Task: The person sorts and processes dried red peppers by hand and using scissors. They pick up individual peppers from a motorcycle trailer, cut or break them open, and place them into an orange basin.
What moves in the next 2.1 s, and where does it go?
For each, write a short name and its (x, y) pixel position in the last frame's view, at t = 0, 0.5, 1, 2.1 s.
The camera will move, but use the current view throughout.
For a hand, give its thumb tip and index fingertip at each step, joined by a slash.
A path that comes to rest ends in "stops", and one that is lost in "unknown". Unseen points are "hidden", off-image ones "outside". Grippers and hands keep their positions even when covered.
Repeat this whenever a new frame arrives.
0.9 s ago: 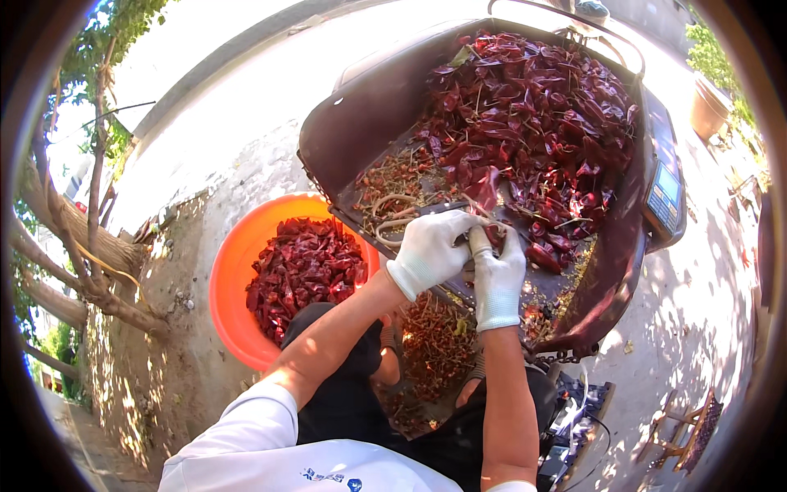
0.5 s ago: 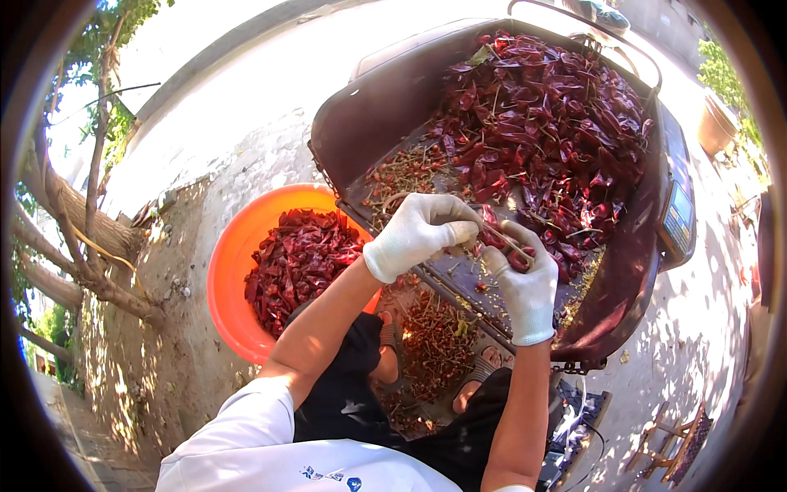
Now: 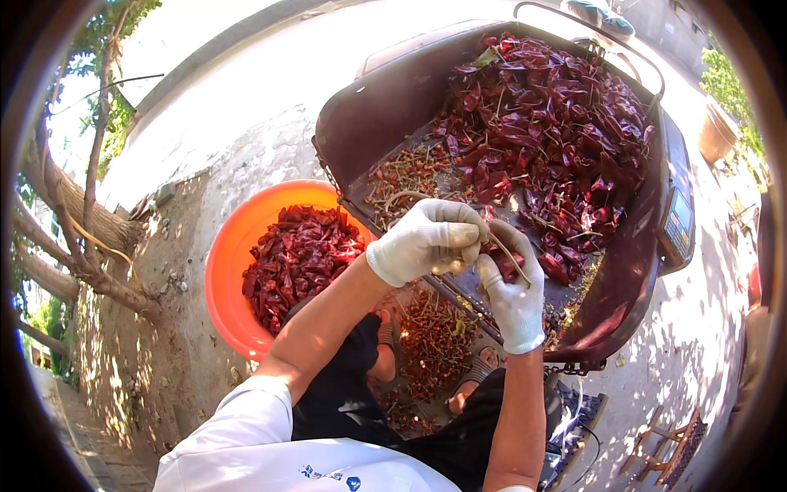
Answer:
dried red pepper with long stem: (503, 260) (474, 280) (487, 283) (494, 285)
left hand: (470, 229)/(483, 235) (490, 248)/(498, 238) (488, 249)/(485, 258) (481, 284)/(506, 272)
right hand: (479, 260)/(492, 229) (491, 264)/(484, 259) (471, 287)/(475, 281) (476, 283)/(486, 268)

